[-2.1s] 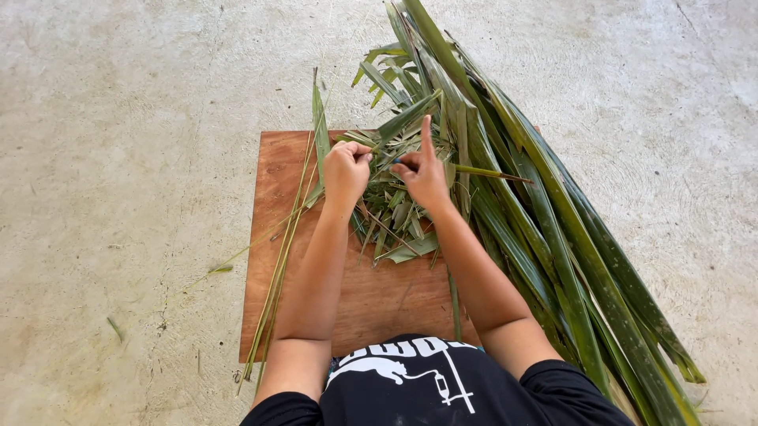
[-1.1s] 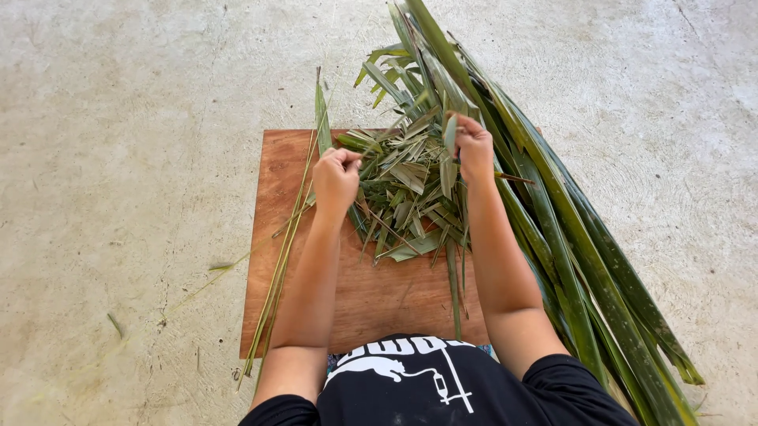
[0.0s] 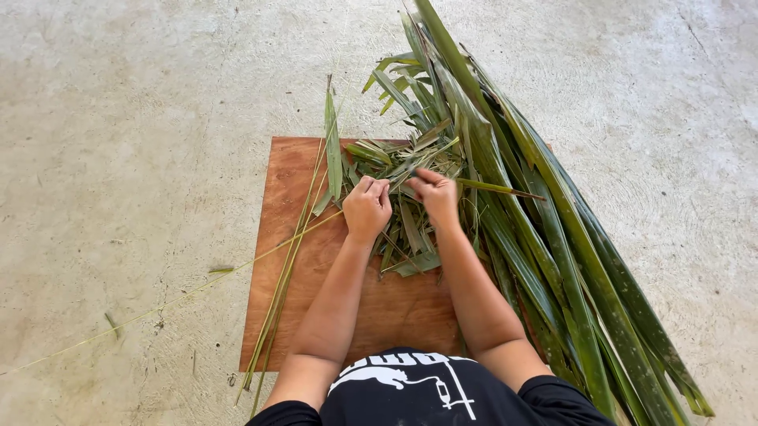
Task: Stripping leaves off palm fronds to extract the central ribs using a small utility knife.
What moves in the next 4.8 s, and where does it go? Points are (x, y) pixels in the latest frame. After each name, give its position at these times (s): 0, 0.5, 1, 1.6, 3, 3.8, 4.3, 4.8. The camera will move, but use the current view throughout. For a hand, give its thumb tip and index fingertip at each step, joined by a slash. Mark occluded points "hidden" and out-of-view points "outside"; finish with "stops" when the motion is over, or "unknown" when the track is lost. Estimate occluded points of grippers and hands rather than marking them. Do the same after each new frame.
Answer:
blue utility knife: (416, 176) (432, 189) (454, 186) (426, 177) (404, 181) (403, 182) (455, 182) (413, 216)
long thin palm leaf rib: (278, 246) (287, 234) (280, 231) (291, 239) (286, 240) (291, 243) (283, 236) (285, 235)
right hand: (416, 177)/(417, 166) (431, 174)/(433, 165) (451, 164)/(452, 157) (422, 167)/(421, 162) (401, 187)/(440, 148) (405, 184)/(453, 145) (446, 163)/(470, 136) (406, 180)/(397, 168)

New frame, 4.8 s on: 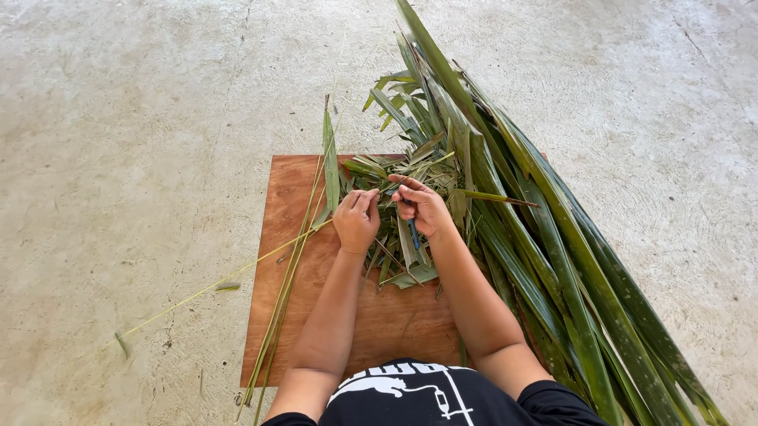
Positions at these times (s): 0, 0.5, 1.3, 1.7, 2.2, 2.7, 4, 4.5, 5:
blue utility knife: (411, 222) (382, 201) (395, 190) (428, 191) (392, 187) (405, 182) (445, 169) (401, 183) (433, 172)
long thin palm leaf rib: (284, 245) (301, 241) (298, 243) (297, 240) stops
right hand: (403, 187)/(394, 176) (380, 209)/(398, 175) (389, 198)/(410, 167) (422, 181)/(442, 160) (393, 193)/(390, 186) (406, 185)/(404, 179) (444, 170)/(445, 167) (398, 189)/(400, 184) (431, 175)/(428, 173)

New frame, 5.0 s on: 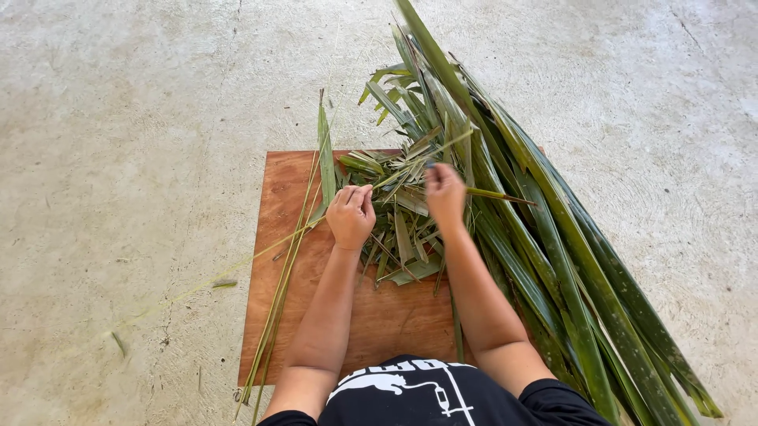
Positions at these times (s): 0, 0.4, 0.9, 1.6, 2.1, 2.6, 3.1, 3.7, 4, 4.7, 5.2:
blue utility knife: (431, 167) (443, 161) (377, 195) (415, 174) (458, 197) (396, 187) (428, 171) (419, 173) (451, 163) (472, 158) (465, 162)
right hand: (428, 171)/(425, 168) (442, 165)/(440, 163) (381, 198)/(383, 194) (412, 178)/(413, 174) (464, 159)/(466, 145) (394, 192)/(430, 150) (425, 172)/(461, 141) (424, 177)/(458, 139) (448, 167)/(488, 136) (465, 162)/(474, 144) (462, 164)/(489, 136)

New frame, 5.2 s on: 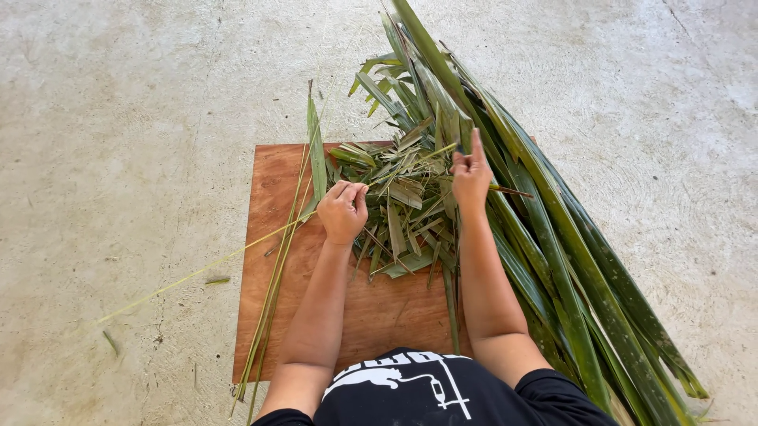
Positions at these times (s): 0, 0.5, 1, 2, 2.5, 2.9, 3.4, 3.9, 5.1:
blue utility knife: (461, 154) (384, 181) (393, 182) (423, 163) (390, 175) (455, 139) (439, 139) (410, 138) (468, 95)
long thin palm leaf rib: (284, 226) (282, 232) (288, 234) (281, 229) (286, 224) (288, 218) (286, 215) (295, 200) (280, 184)
left hand: (364, 184)/(362, 187) (363, 184)/(362, 179) (366, 184)/(365, 180) (368, 180)/(367, 176) (379, 176)/(378, 170) (370, 169)/(373, 166) (361, 166)/(363, 165) (370, 150)/(372, 146) (362, 143)/(366, 138)
right hand: (457, 156)/(484, 127) (381, 187)/(399, 144) (394, 184)/(411, 143) (417, 163)/(440, 129) (390, 178)/(401, 140) (451, 139)/(484, 113) (434, 137)/(464, 107) (409, 141)/(435, 99) (467, 102)/(473, 84)

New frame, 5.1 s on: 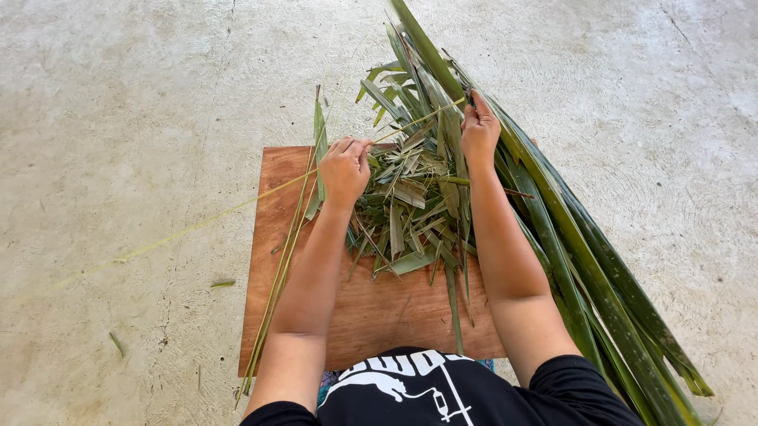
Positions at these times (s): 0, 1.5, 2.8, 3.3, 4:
blue utility knife: (469, 99) (427, 131) (390, 132) (405, 118) (388, 134)
long thin palm leaf rib: (284, 186) (294, 205) (412, 71) (423, 74) (409, 92)
left hand: (365, 145)/(369, 141) (372, 150)/(373, 149) (381, 133)/(385, 123) (381, 137)/(384, 127) (376, 139)/(381, 132)
right hand: (468, 106)/(474, 89) (423, 133)/(456, 91) (396, 141)/(395, 113) (411, 123)/(409, 107) (393, 142)/(389, 127)

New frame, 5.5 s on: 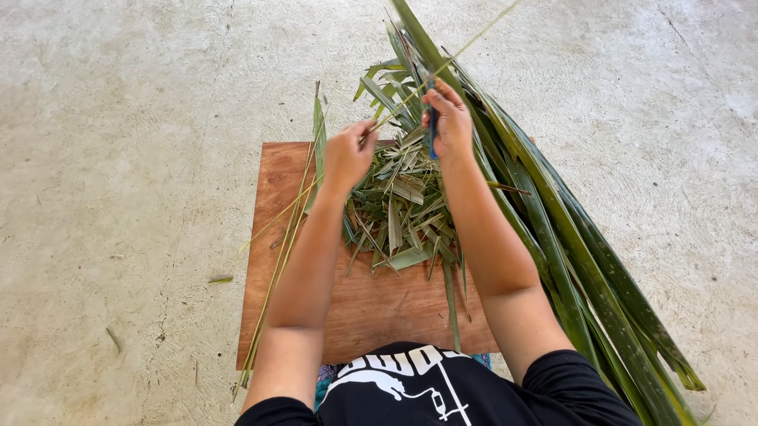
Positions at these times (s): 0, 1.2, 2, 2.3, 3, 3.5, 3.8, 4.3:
blue utility knife: (432, 121) (429, 127) (425, 131) (458, 116) (396, 139) (444, 130) (471, 118) (422, 143)
long thin palm leaf rib: (381, 124) (340, 149) (371, 131) (346, 152) (364, 136) (336, 158) (337, 151) (373, 133)
left hand: (373, 140)/(377, 130) (369, 128)/(375, 125) (386, 119)/(391, 116) (371, 135)/(377, 130) (378, 126)/(378, 121) (370, 136)/(373, 132) (360, 141)/(363, 136) (391, 119)/(395, 115)
right hand: (430, 91)/(431, 78) (432, 98)/(433, 91) (428, 102)/(428, 94) (463, 88)/(465, 80) (391, 136)/(390, 120) (447, 100)/(445, 88) (477, 90)/(477, 77) (421, 111)/(420, 100)

